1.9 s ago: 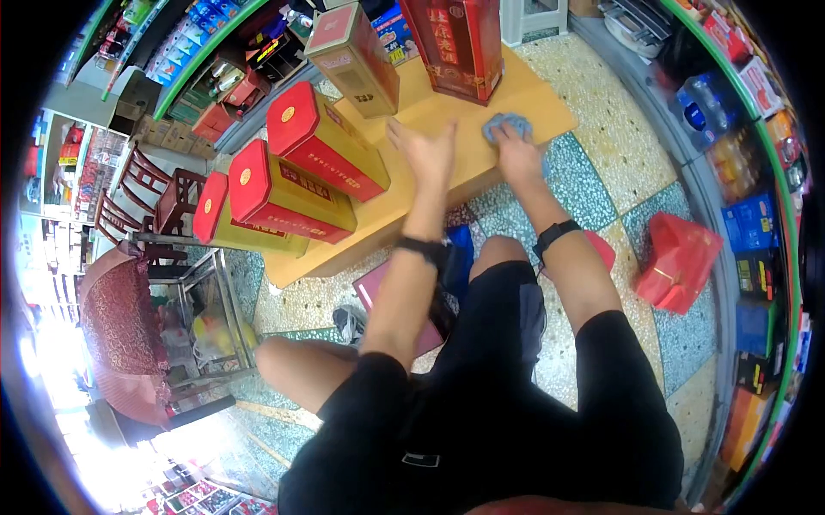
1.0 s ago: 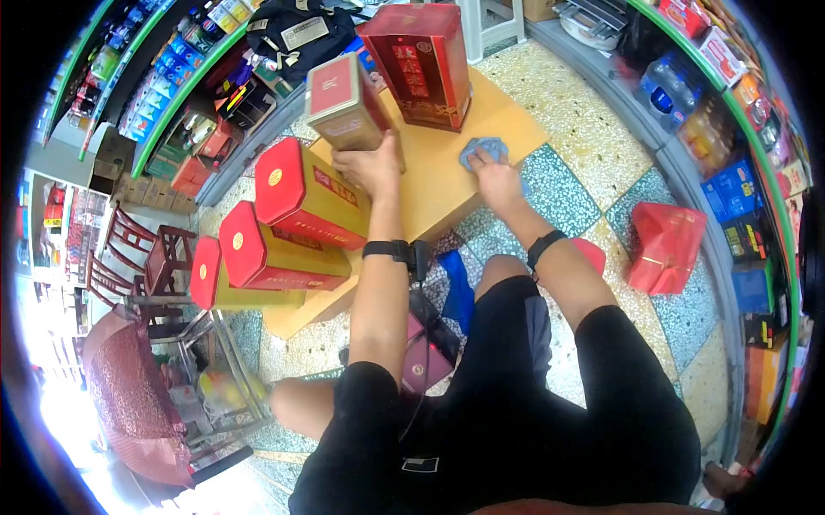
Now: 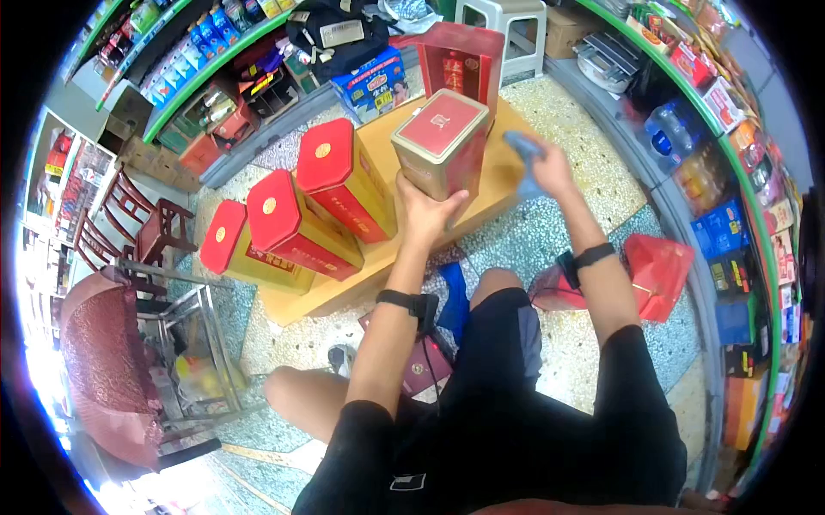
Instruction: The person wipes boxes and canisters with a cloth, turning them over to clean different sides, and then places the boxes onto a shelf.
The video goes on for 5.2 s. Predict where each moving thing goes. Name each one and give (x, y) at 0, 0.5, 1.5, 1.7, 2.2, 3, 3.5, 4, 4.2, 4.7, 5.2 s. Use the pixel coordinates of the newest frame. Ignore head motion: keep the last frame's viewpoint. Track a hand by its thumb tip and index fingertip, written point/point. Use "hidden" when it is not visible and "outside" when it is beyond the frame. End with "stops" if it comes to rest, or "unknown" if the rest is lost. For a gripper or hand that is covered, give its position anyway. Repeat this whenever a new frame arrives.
light blue cloth: (526, 161) (430, 93) (439, 89) (422, 137) (458, 96) (461, 142) (448, 96) (432, 130) (435, 135) (486, 149) (445, 113)
gold tin with red top panel: (442, 148) (435, 155) (439, 156) (443, 154) (443, 157) (441, 150) (440, 157) (456, 125) (457, 127) (441, 149) (438, 159)
left hand: (463, 188)/(409, 162) (462, 188)/(407, 166) (463, 189)/(409, 166) (466, 188)/(411, 165) (464, 192)/(414, 171) (470, 188)/(419, 166) (465, 186)/(415, 169) (469, 188)/(430, 155) (466, 187)/(430, 155) (468, 188)/(415, 166) (465, 190)/(414, 167)
right hand: (533, 151)/(522, 131) (447, 105)/(434, 89) (462, 109)/(437, 94) (443, 156)/(424, 138) (483, 117)/(458, 101) (478, 176)/(468, 159) (472, 115)/(446, 103) (395, 170)/(395, 160) (412, 178)/(408, 163) (514, 185)/(487, 174) (484, 125)/(448, 114)

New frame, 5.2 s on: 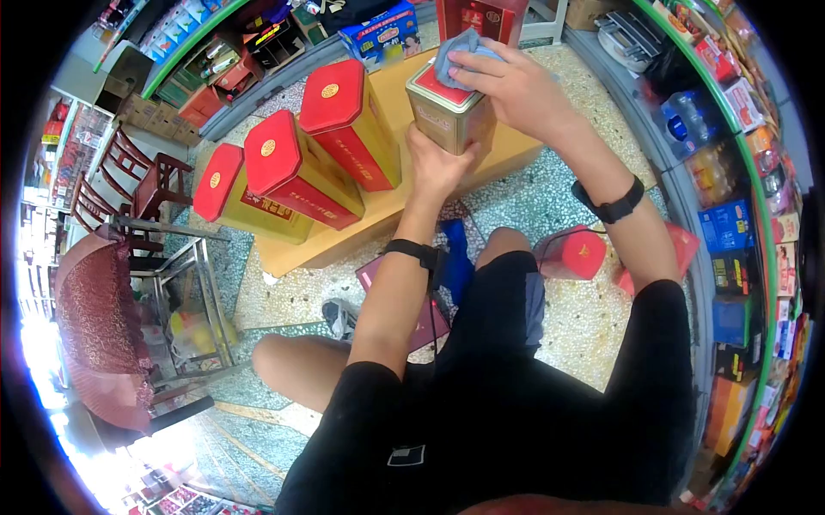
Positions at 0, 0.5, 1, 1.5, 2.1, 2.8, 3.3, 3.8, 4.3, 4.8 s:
light blue cloth: (462, 58) (549, 123) (546, 127) (547, 126) (547, 128) (551, 127) (547, 148) (558, 163) (519, 27) (553, 39)
gold tin with red top panel: (450, 107) (442, 98) (407, 64) (406, 72) stops
tall red liquor box: (481, 19) (481, 19) (481, 19) (481, 19) (505, 26) (538, 61) (551, 87) (518, 79) (520, 95) (525, 96)
left hand: (475, 142)/(424, 115) (472, 138)/(408, 122) (445, 89)/(381, 97) (485, 134)/(427, 124) (512, 44)/(437, 5) (519, 76)/(465, 19) (521, 116)/(492, 50) (528, 122)/(454, 92) (527, 132)/(474, 90) (528, 136)/(484, 92)
right hand: (502, 75)/(465, 59) (552, 131)/(544, 115) (538, 139)/(534, 125) (537, 140)/(534, 124) (537, 141)/(534, 126) (544, 141)/(537, 129) (557, 128)/(551, 105) (569, 154)/(563, 126) (543, 40)/(523, 27) (580, 63)/(553, 45)

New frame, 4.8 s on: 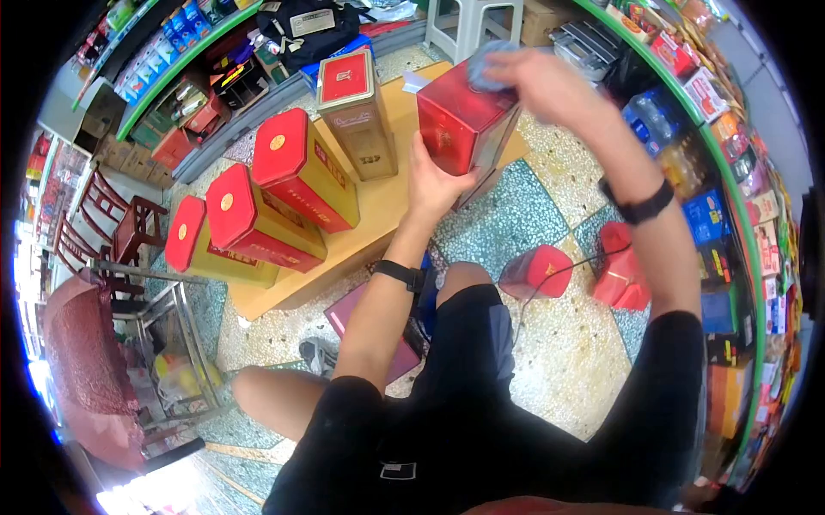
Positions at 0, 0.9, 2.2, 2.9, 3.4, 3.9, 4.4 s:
light blue cloth: (491, 64) (556, 114) (501, 198) (577, 310) (534, 344) (464, 280) (434, 269)
tall red liquor box: (467, 126) (461, 121) (451, 116) (457, 183) stops
left hand: (476, 165)/(429, 126) (471, 162)/(426, 121) (454, 158)/(418, 108) (393, 226)/(395, 232) (315, 260)/(343, 267) (361, 272)/(406, 271) (419, 304)/(428, 297)
right hand: (520, 84)/(492, 70) (572, 125)/(557, 90) (516, 222)/(511, 194) (582, 296)/(581, 285) (537, 330)/(530, 320) (482, 267)/(470, 248) (440, 269)/(446, 246)

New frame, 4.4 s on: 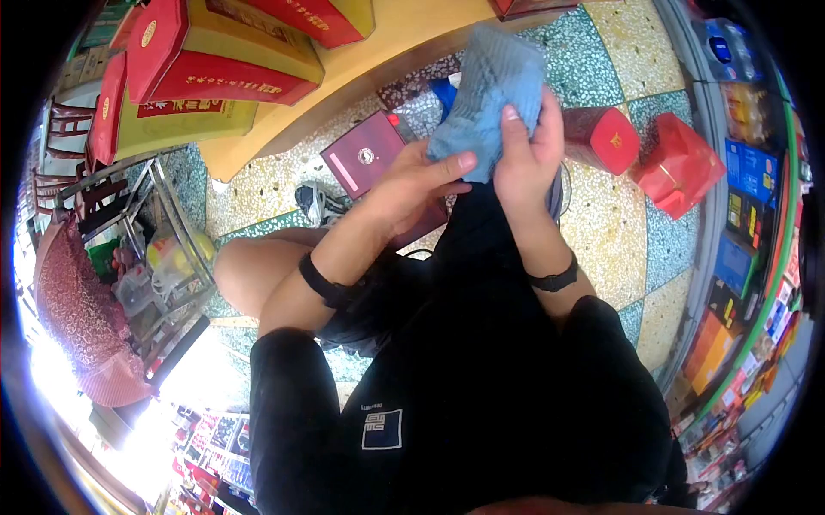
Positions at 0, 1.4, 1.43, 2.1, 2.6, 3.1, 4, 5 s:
light blue cloth: (490, 103) (670, 225) (659, 224) (587, 203) (587, 203) (587, 203) hidden hidden
maroon box with white calligraphy panel: (367, 153) (367, 153) (367, 153) (402, 143) (377, 148) (370, 133) hidden hidden
maroon box with white calligraphy panel: (420, 223) (420, 223) (420, 223) (407, 212) (395, 222) (407, 224) hidden hidden
left hand: (473, 153)/(478, 141) (373, 141)/(370, 157) (357, 133)/(355, 153) (374, 183)/(352, 117) (359, 182)/(347, 114) (353, 175)/(346, 98) unknown
right hand: (510, 106)/(520, 75) (682, 223)/(687, 222) (672, 223)/(677, 224) (451, 227)/(426, 178) (416, 216)/(382, 193) (441, 265)/(403, 210) unknown

